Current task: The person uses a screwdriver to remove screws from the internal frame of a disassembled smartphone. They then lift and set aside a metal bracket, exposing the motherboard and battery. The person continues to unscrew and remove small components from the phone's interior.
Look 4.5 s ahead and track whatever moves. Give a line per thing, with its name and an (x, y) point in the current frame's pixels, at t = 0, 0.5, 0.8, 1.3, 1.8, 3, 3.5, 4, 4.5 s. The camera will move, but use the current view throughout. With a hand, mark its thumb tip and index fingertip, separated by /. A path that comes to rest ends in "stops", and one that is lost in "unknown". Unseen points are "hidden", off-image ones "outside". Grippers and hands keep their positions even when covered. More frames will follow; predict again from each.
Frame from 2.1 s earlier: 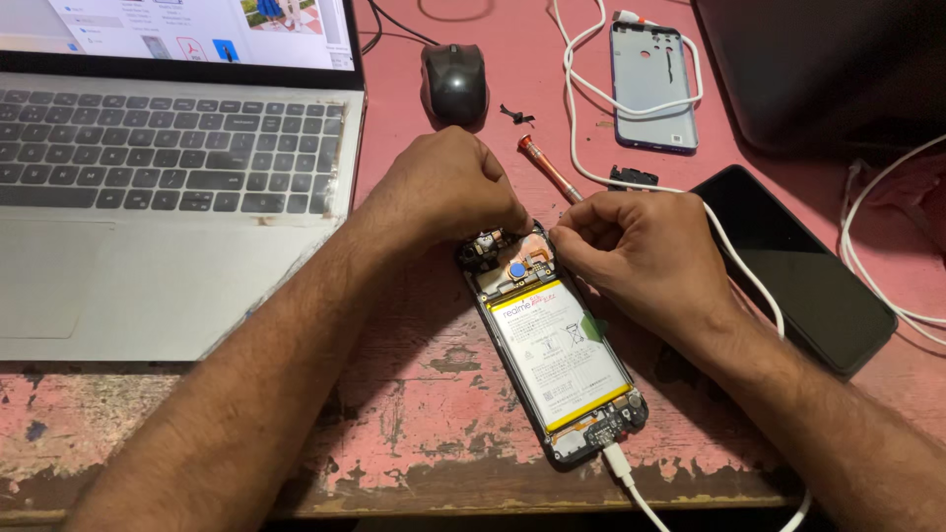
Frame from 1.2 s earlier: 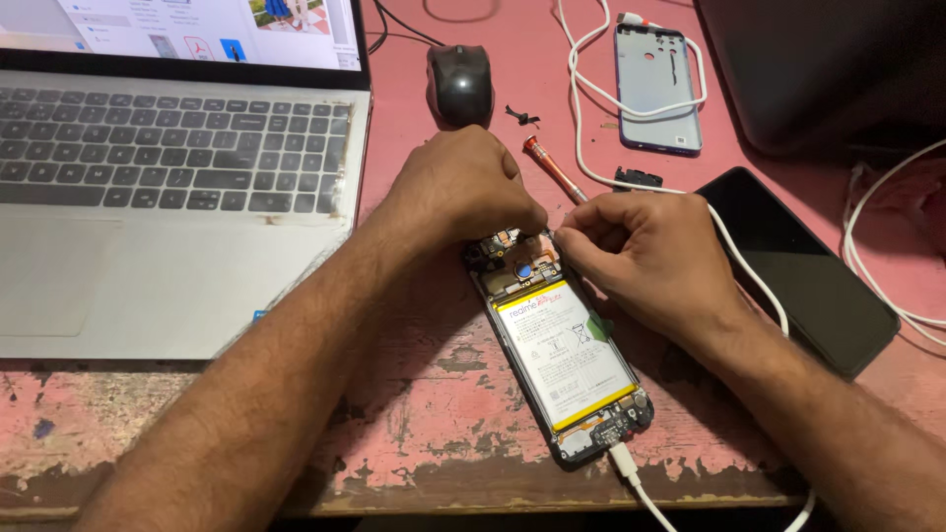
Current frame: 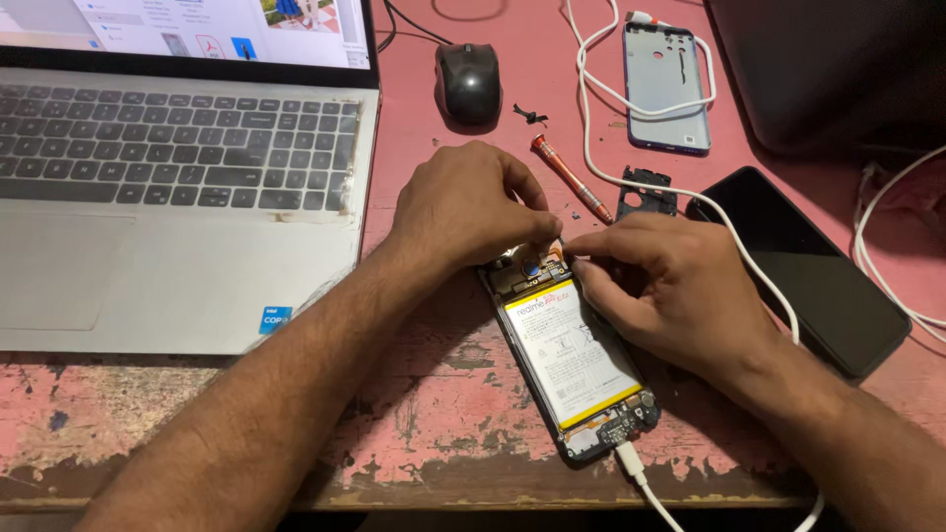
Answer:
orange precision screwdriver: (573, 180) (573, 180) (573, 180) (573, 180) (569, 179) (658, 185) stops
right hand: (583, 268)/(572, 247) (591, 265)/(586, 241) (592, 276)/(585, 239) (594, 282)/(580, 259) (596, 216)/(605, 196) (590, 220)/(601, 209) stops

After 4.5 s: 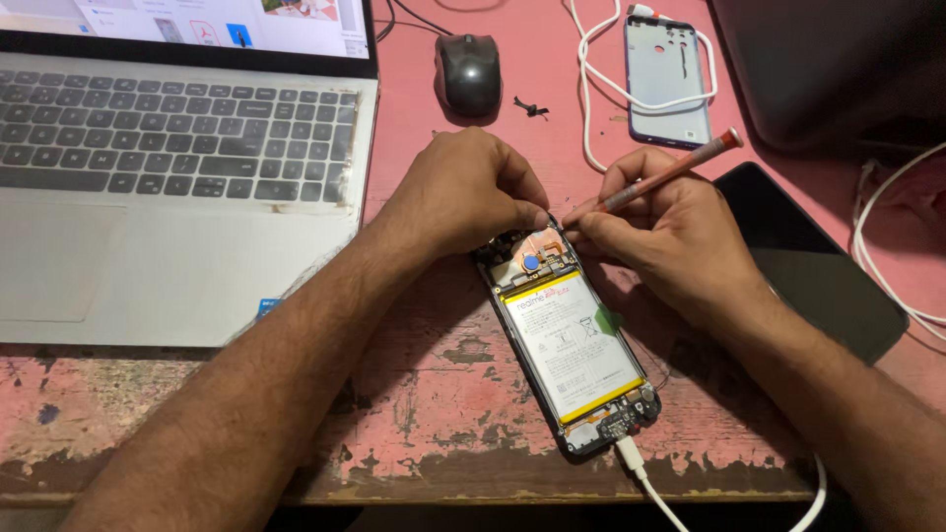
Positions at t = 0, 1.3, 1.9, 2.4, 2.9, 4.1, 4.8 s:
orange precision screwdriver: (659, 179) (667, 188) (667, 186) (665, 185) (686, 180) (675, 192) (677, 198)
left hand: (537, 223)/(533, 207) (531, 219)/(532, 208) (546, 226)/(532, 212) (548, 226)/(532, 213) (550, 226)/(531, 211) (561, 250)/(533, 215) (562, 251)/(537, 217)
right hand: (588, 213)/(602, 203) (596, 230)/(610, 219) (595, 227)/(611, 220) (595, 228)/(609, 222) (612, 216)/(625, 206) (608, 225)/(623, 218) (608, 235)/(622, 226)

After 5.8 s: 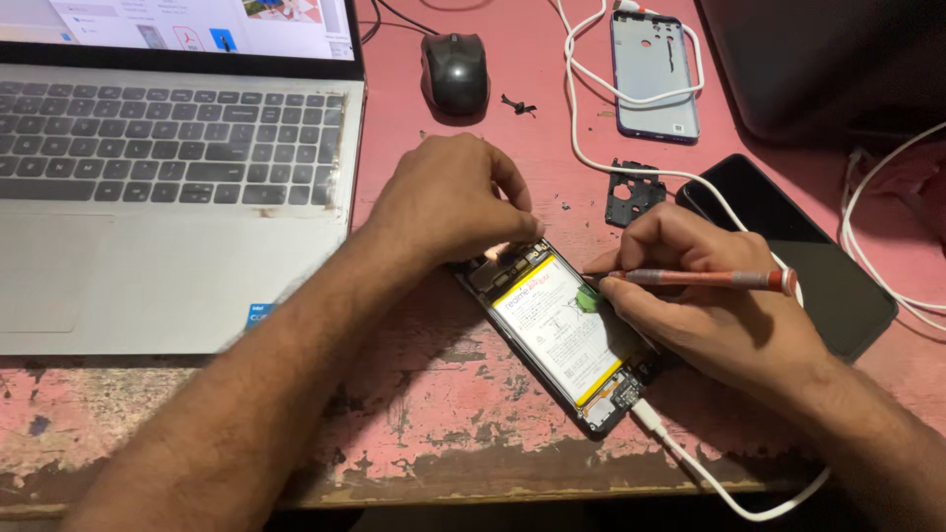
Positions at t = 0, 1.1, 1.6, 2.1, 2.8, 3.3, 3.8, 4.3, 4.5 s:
opened smartphone with exposed battery: (551, 322) (524, 321) (521, 322) (514, 327) stops
orange precision screwdriver: (689, 278) (718, 275) (737, 282) (741, 248) (750, 193) (703, 210) (683, 276) (663, 297) (673, 281)
left hand: (529, 232)/(514, 216) (470, 245)/(442, 222) (468, 250)/(439, 227) (500, 234)/(503, 207) (533, 284)/(564, 287) (528, 279)/(586, 286) (534, 276)/(599, 285) (528, 278)/(610, 290) (530, 277)/(614, 287)
right hand: (602, 282)/(631, 276) (644, 301)/(656, 290) (659, 312)/(671, 294) (659, 276)/(672, 263) (721, 219)/(674, 255) (678, 221)/(638, 252) (658, 314)/(647, 301) (658, 336)/(641, 323) (640, 324)/(659, 325)

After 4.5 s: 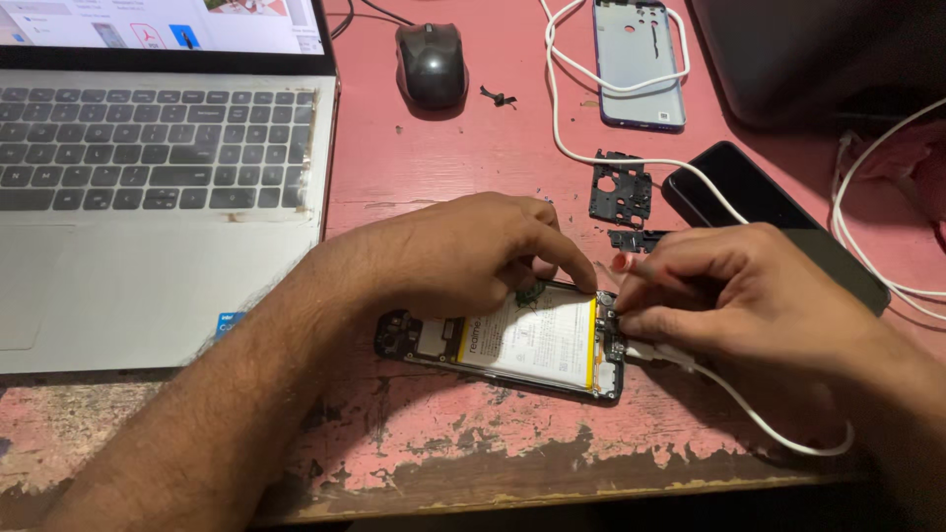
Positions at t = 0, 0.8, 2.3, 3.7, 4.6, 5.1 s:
orange precision screwdriver: (661, 278) (625, 266) (613, 301) (610, 294) (520, 213) (486, 203)
left hand: (514, 278)/(602, 285) (523, 279)/(556, 224) (439, 321)/(441, 243) (442, 319)/(449, 267) (445, 311)/(412, 264) (444, 313)/(395, 291)
right hand: (629, 323)/(648, 323) (587, 305)/(575, 279) (601, 315)/(587, 297) (598, 307)/(586, 297) (503, 252)/(504, 242) (463, 257)/(472, 257)

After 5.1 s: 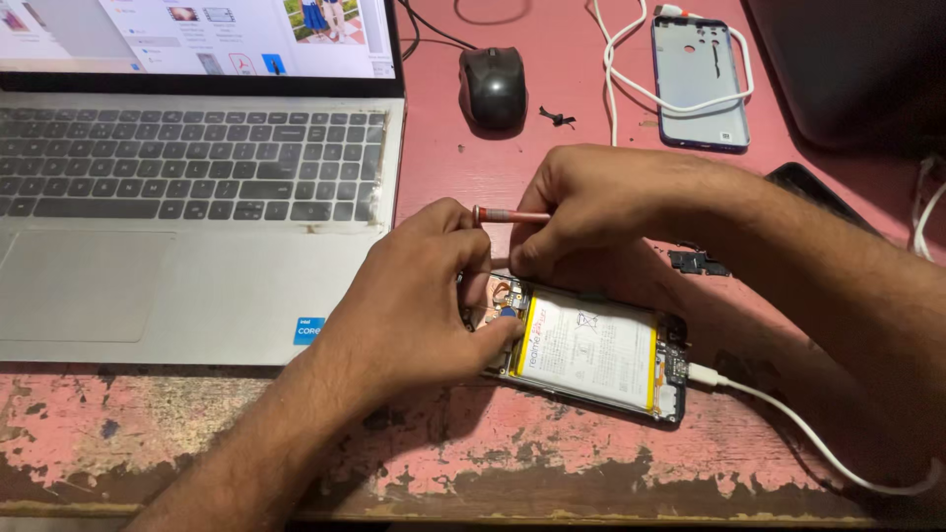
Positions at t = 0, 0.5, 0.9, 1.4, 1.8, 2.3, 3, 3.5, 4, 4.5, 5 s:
orange precision screwdriver: (544, 217) (545, 224) (565, 225) (556, 222) (581, 229) (649, 246) (688, 255) (711, 324) (726, 320) (728, 315) (740, 304)
left hand: (502, 325)/(456, 303) (502, 335)/(477, 303) (510, 326)/(502, 289) (507, 330)/(499, 288) (502, 326)/(497, 290) (503, 330)/(493, 289) (502, 331)/(494, 283) (591, 346)/(596, 298) (616, 332)/(637, 297) (625, 334)/(662, 324) (606, 358)/(667, 341)
right hand: (520, 270)/(528, 269) (527, 276)/(534, 269) (550, 280)/(560, 273) (534, 279)/(536, 268) (567, 283)/(562, 271) (637, 303)/(633, 302) (663, 306)/(663, 307) (688, 371)/(677, 343) (689, 347)/(669, 332) (679, 353)/(677, 339) (678, 354)/(677, 336)

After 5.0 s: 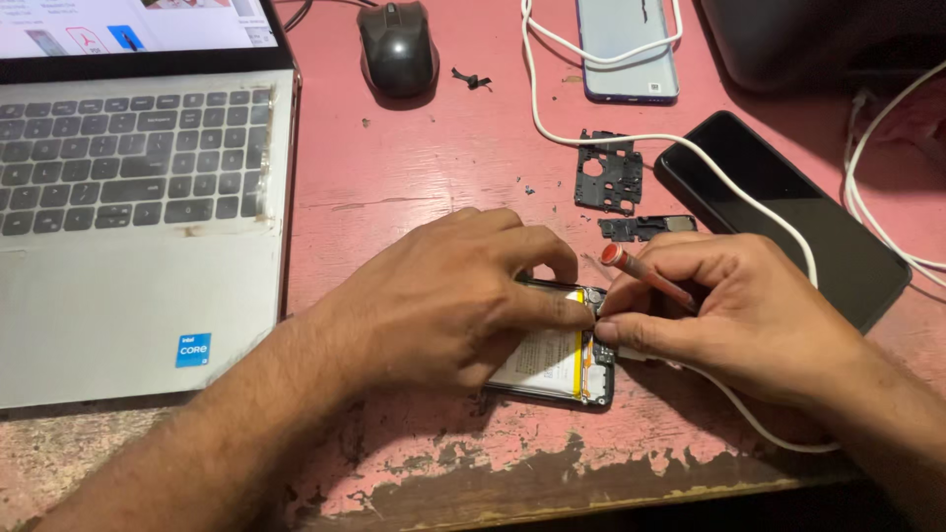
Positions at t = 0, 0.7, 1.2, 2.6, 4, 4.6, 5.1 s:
opened smartphone with exposed battery: (495, 338) (495, 335) (496, 335) (492, 304) (483, 296) stops
orange precision screwdriver: (659, 281) (713, 221) (712, 218) (682, 347) (678, 345) (639, 355) (647, 332)
left hand: (527, 350)/(586, 328) (532, 328)/(576, 320) (513, 352)/(559, 299) (513, 352)/(520, 280) (543, 369)/(545, 315) (514, 347)/(522, 328) (538, 365)/(554, 330)
right hand: (602, 337)/(601, 318) (717, 206)/(662, 262) (648, 268)/(648, 257) (629, 340)/(609, 314) (613, 343)/(641, 327) (617, 366)/(593, 332) (595, 349)/(618, 323)

